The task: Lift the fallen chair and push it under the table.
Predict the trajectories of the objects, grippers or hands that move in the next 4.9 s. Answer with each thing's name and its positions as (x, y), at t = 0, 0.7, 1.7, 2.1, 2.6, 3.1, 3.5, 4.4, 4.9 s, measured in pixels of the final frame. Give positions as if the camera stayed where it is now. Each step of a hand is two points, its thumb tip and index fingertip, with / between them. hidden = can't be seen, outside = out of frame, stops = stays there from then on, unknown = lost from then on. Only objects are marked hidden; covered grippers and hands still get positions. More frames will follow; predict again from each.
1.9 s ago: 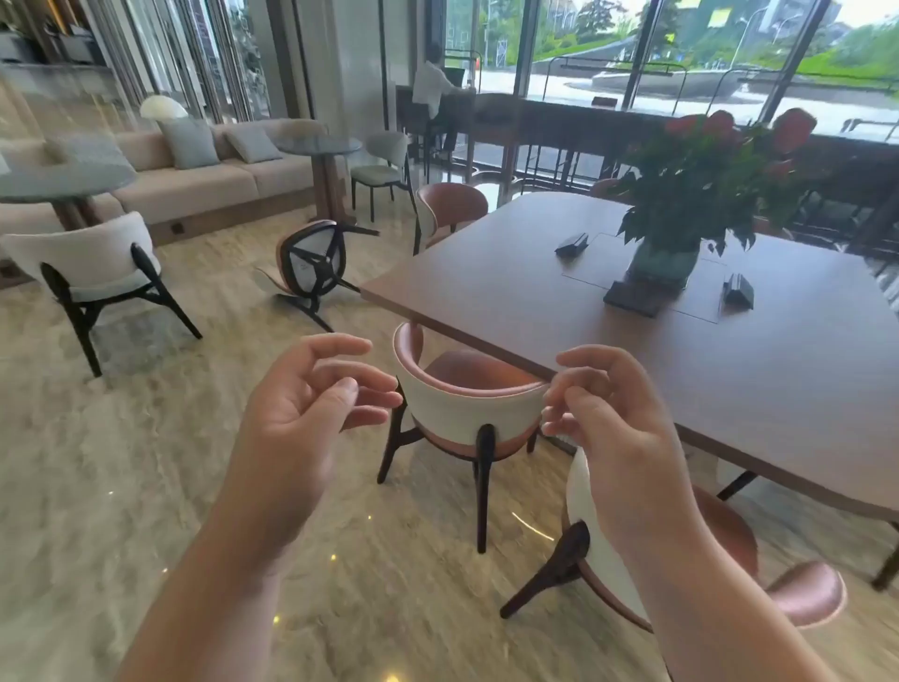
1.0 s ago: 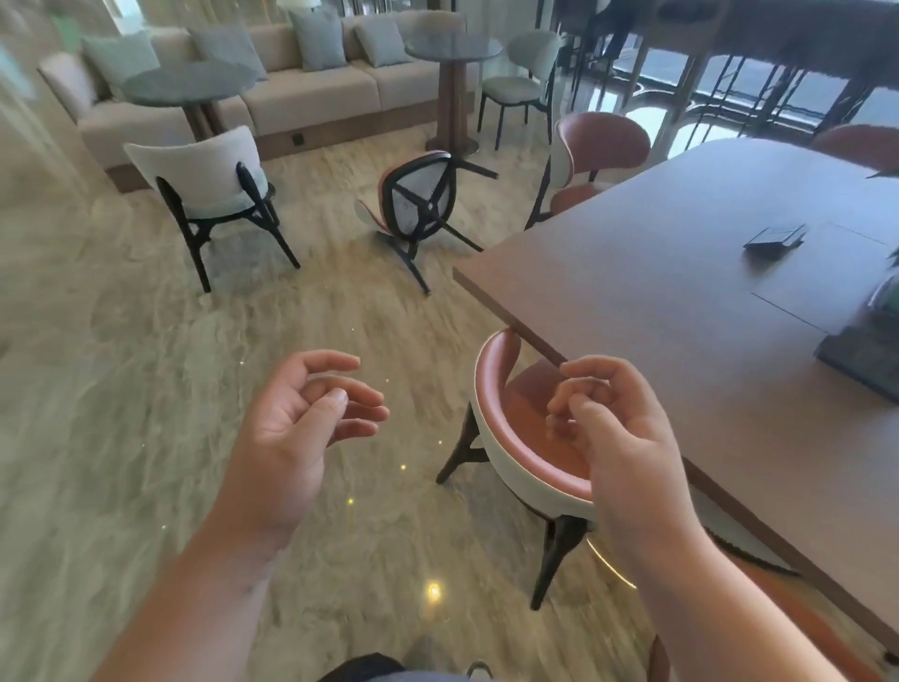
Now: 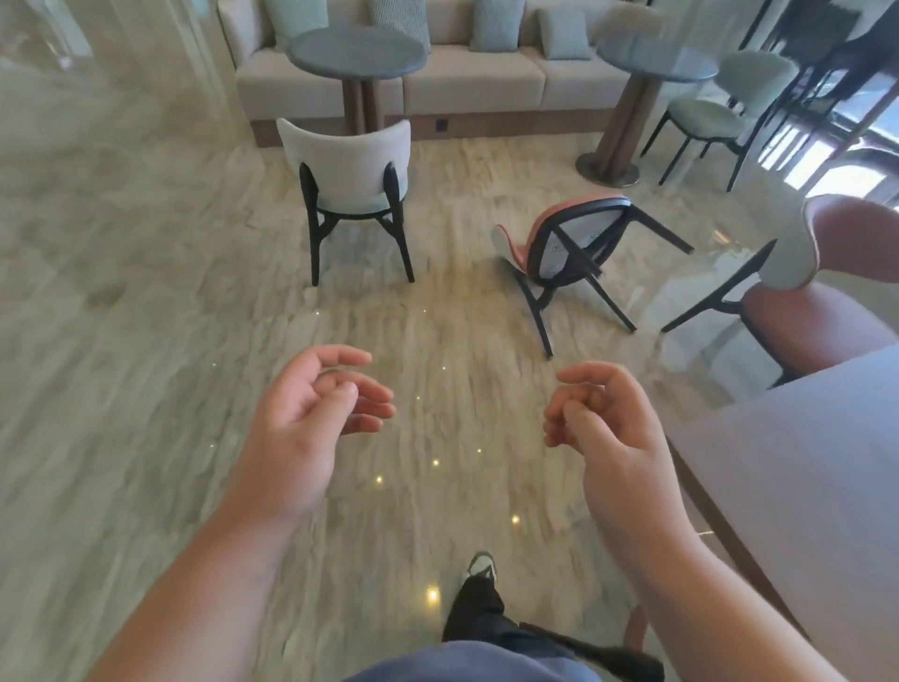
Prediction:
left hand: (344, 384)/(366, 360) (452, 148)/(467, 133) (432, 32)/(438, 32) outside (462, 7)/(468, 2) outside outside (626, 25)/(631, 18) (600, 90)/(599, 87)
right hand: (571, 409)/(556, 384) (579, 156)/(572, 136) (501, 56)/(496, 41) (521, 26)/(517, 11) (512, 25)/(508, 9) (527, 11)/outside (564, 17)/(564, 8) (606, 26)/(612, 21) (554, 92)/(562, 87)

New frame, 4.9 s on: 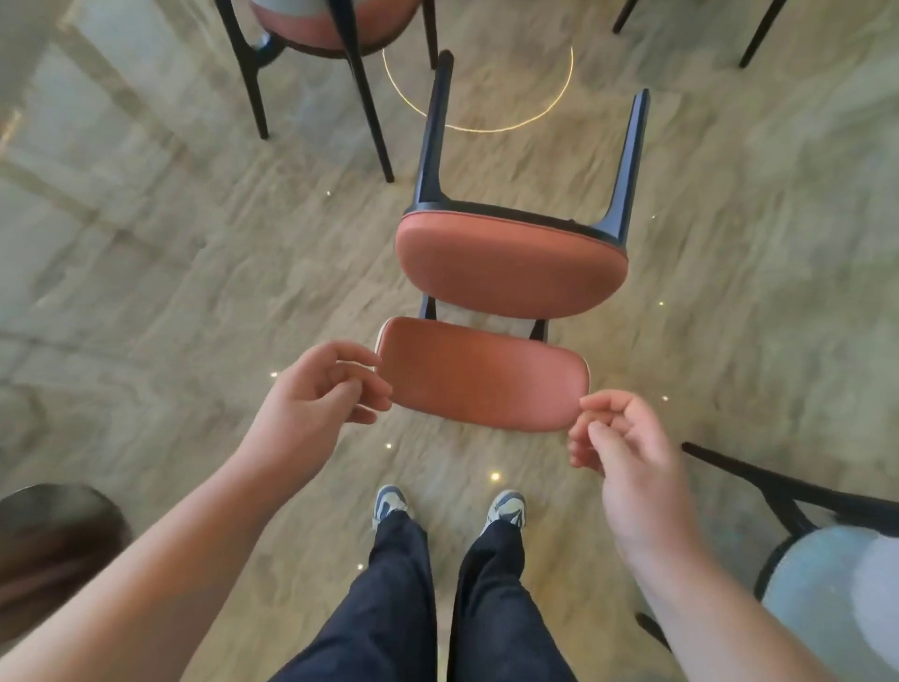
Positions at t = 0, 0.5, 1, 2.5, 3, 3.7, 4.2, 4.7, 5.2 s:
salmon-pink chair with pale curved back: (499, 309) (499, 309) (499, 309) (516, 250) (536, 107) outside outside outside outside
left hand: (338, 390)/(370, 371) (427, 416)/(439, 410) (444, 423)/(437, 428) (447, 292)/(434, 293) (475, 142)/(455, 148) outside/(482, 8) outside outside outside
right hand: (593, 431)/(579, 412) (525, 436)/(517, 431) (495, 442)/(498, 436) (555, 318)/(564, 321) (600, 162)/(609, 182) (632, 22)/(636, 45) outside/(639, 7) outside outside

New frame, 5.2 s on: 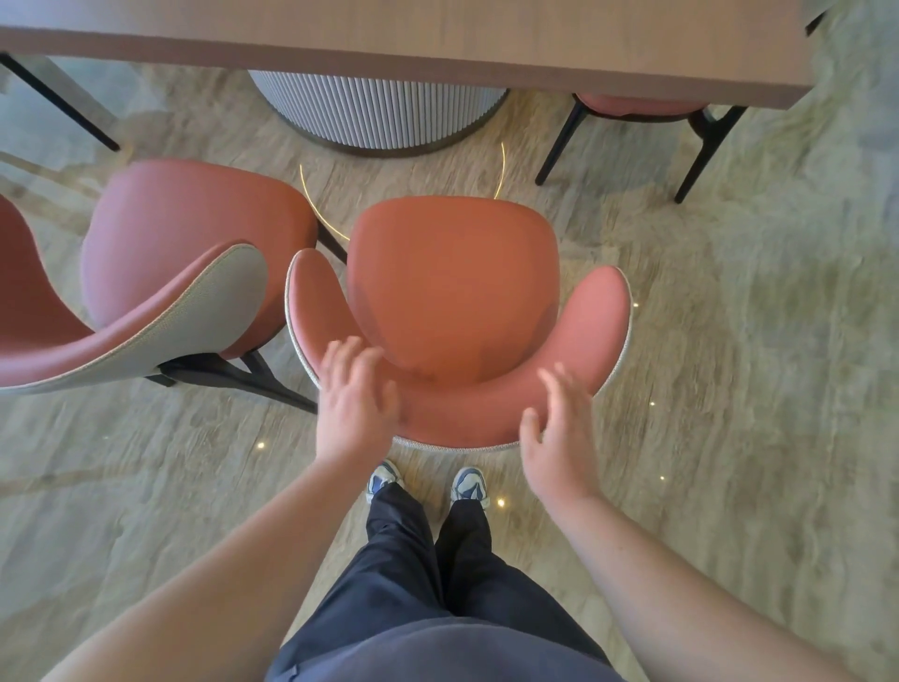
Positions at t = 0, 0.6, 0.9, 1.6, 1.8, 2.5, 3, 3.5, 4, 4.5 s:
salmon-pink chair with pale curved back: (455, 340) (454, 328) (453, 330) (455, 324) (449, 321) (445, 315) (452, 320) (482, 297) (509, 229) (502, 189)
left hand: (388, 380)/(373, 344) (422, 401)/(423, 405) (343, 355)/(309, 315) (300, 339)/(280, 309) (293, 313)/(264, 292) (341, 298)/(310, 308) (331, 298)/(310, 295) (345, 257)/(333, 251) (379, 178)/(370, 167) (381, 122)/(371, 118)
right hand: (533, 406)/(547, 368) (486, 410)/(483, 400) (556, 382)/(588, 339) (606, 357)/(626, 327) (603, 345)/(631, 317) (577, 323)/(621, 341) (584, 323)/(611, 321) (629, 293)/(643, 288) (657, 232)/(671, 230) (643, 162)/(663, 167)

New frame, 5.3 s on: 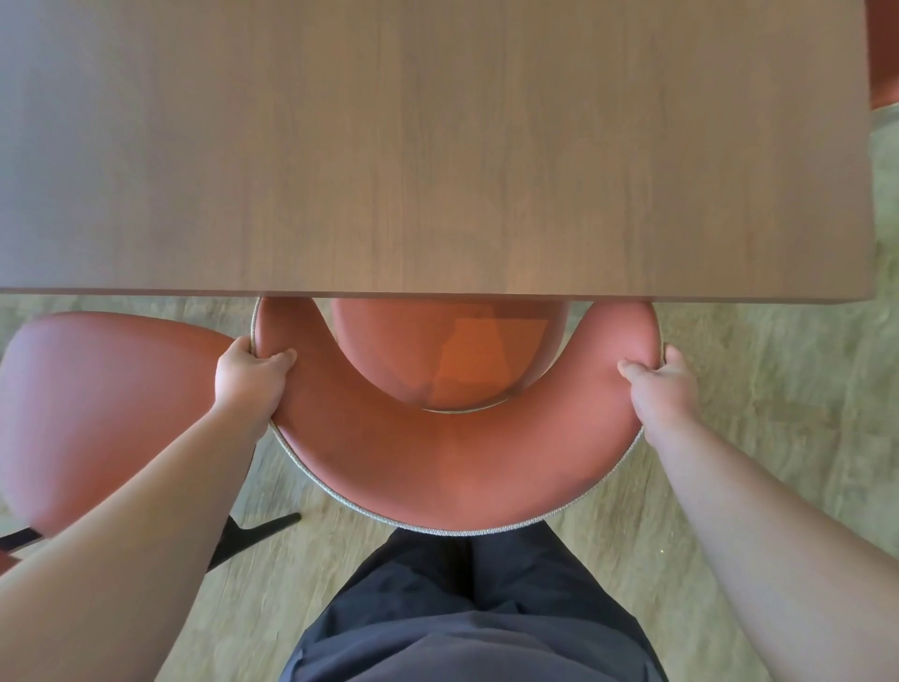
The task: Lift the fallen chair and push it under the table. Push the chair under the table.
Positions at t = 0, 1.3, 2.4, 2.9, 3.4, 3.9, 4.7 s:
salmon-pink chair with pale curved back: (452, 408) (446, 360) stops
salmon-pink chair with pale curved back: (95, 422) (95, 422) (95, 422) (95, 422) (95, 422) (114, 504) (121, 513)
left hand: (290, 350)/(277, 353) (172, 567)/(173, 519) unknown
right hand: (619, 360)/(659, 347) (622, 616)/(654, 580) unknown

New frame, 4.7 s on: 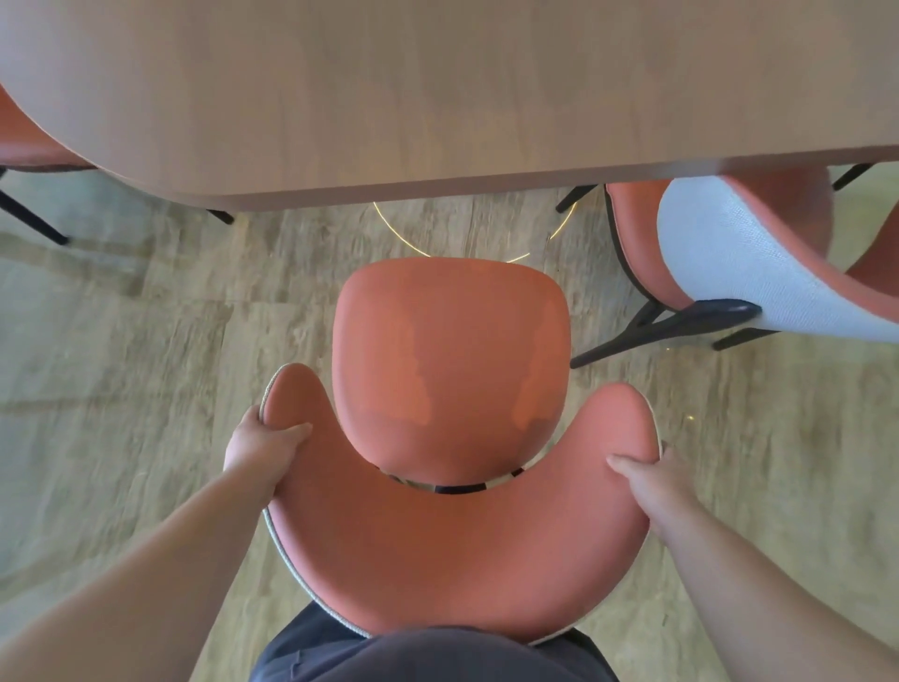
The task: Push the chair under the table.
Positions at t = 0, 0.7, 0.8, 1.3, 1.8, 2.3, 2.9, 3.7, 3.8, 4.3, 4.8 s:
salmon-pink chair with pale curved back: (452, 447) (458, 412) (456, 395) (447, 354) (450, 344) (453, 340) (437, 311) stops
left hand: (309, 423)/(285, 414) (299, 379)/(283, 377) (297, 359)/(282, 357) (285, 279)/(271, 274) (287, 250)/(272, 250) (294, 238)/(273, 243) (244, 195)/(248, 149) outside outside unknown
right hand: (603, 457)/(633, 446) (631, 383)/(656, 370) (629, 362)/(646, 351) (602, 272)/(616, 262) (592, 233)/(608, 228) (585, 225)/(621, 228) (600, 182)/(588, 132) outside outside outside unknown

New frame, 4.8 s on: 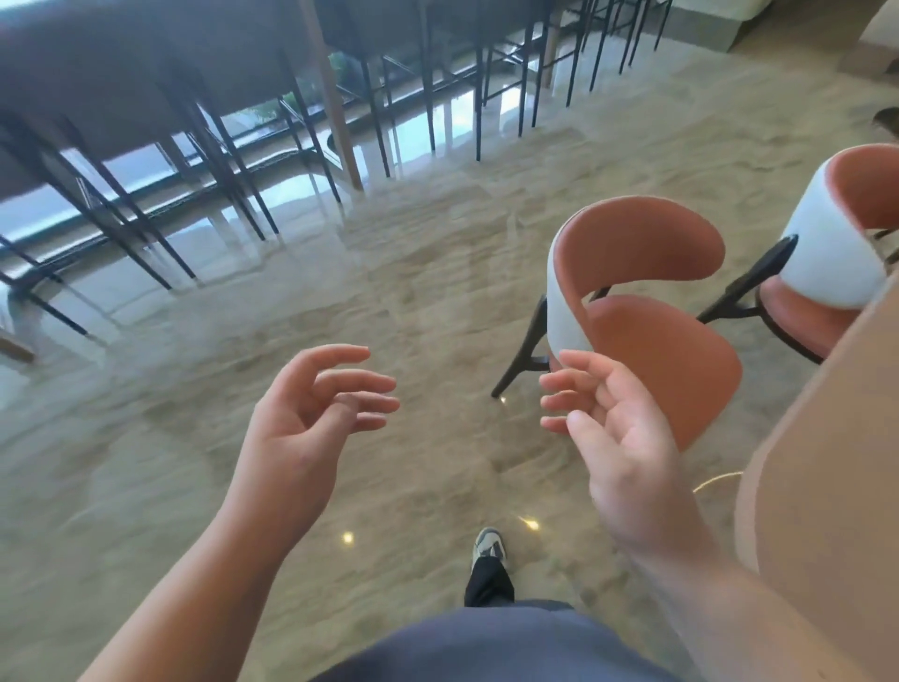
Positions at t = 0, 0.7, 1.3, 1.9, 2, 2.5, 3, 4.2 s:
salmon-pink chair with pale curved back: (639, 323) (639, 323) (639, 323) (639, 323) (639, 323) (639, 323) (639, 323) (625, 300)
left hand: (341, 403)/(363, 364) (340, 128)/(351, 98) (445, 23)/(462, 7) (569, 16)/(588, 2) (588, 25)/(607, 13) (683, 41)/(699, 37) (718, 151)/(733, 153) (708, 242)/(715, 242)
right hand: (574, 416)/(557, 365) (487, 138)/(476, 103) (524, 74)/(524, 46) (620, 68)/(629, 43) (634, 69)/(646, 44) (647, 100)/(676, 78) (624, 221)/(643, 229) (592, 321)/(591, 331)

